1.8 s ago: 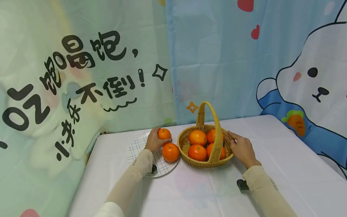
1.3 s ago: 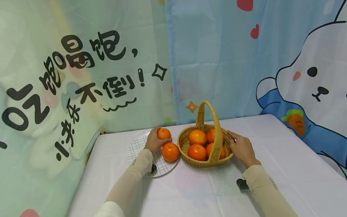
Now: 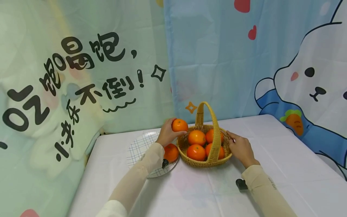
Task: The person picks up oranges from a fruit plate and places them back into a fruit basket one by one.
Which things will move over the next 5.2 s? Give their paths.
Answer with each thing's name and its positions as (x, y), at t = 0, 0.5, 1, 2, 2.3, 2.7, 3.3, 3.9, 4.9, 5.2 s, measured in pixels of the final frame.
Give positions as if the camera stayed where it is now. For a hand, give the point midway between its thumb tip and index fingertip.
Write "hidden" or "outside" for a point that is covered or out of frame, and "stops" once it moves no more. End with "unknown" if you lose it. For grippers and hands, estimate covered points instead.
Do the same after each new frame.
orange: (179, 127) (194, 129) (204, 131) (208, 134) (207, 135) stops
left hand: (193, 123) (205, 125) (215, 128) (219, 132) (219, 132) (217, 132) (215, 132) (216, 132) (207, 130) (201, 130)

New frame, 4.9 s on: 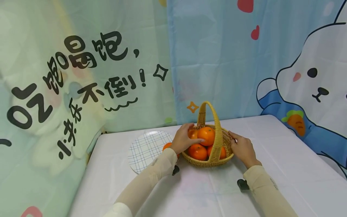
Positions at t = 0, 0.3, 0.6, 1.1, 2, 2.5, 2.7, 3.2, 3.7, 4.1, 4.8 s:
orange: (170, 150) (170, 150) (170, 150) (170, 150) (170, 150) (171, 151) (172, 151) (171, 151) (168, 147) (169, 142) (175, 135)
left hand: (209, 129) (203, 129) (197, 130) (191, 131) (187, 140) (186, 145) (185, 145) (185, 145) (183, 141) (183, 136) (189, 131)

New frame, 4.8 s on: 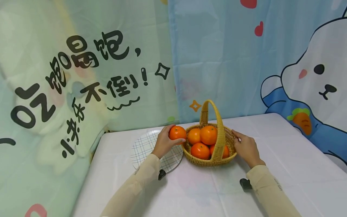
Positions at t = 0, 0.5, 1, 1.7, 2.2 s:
orange: (177, 134) (185, 135) (187, 137) stops
left hand: (191, 130) (198, 130) (201, 131) unknown

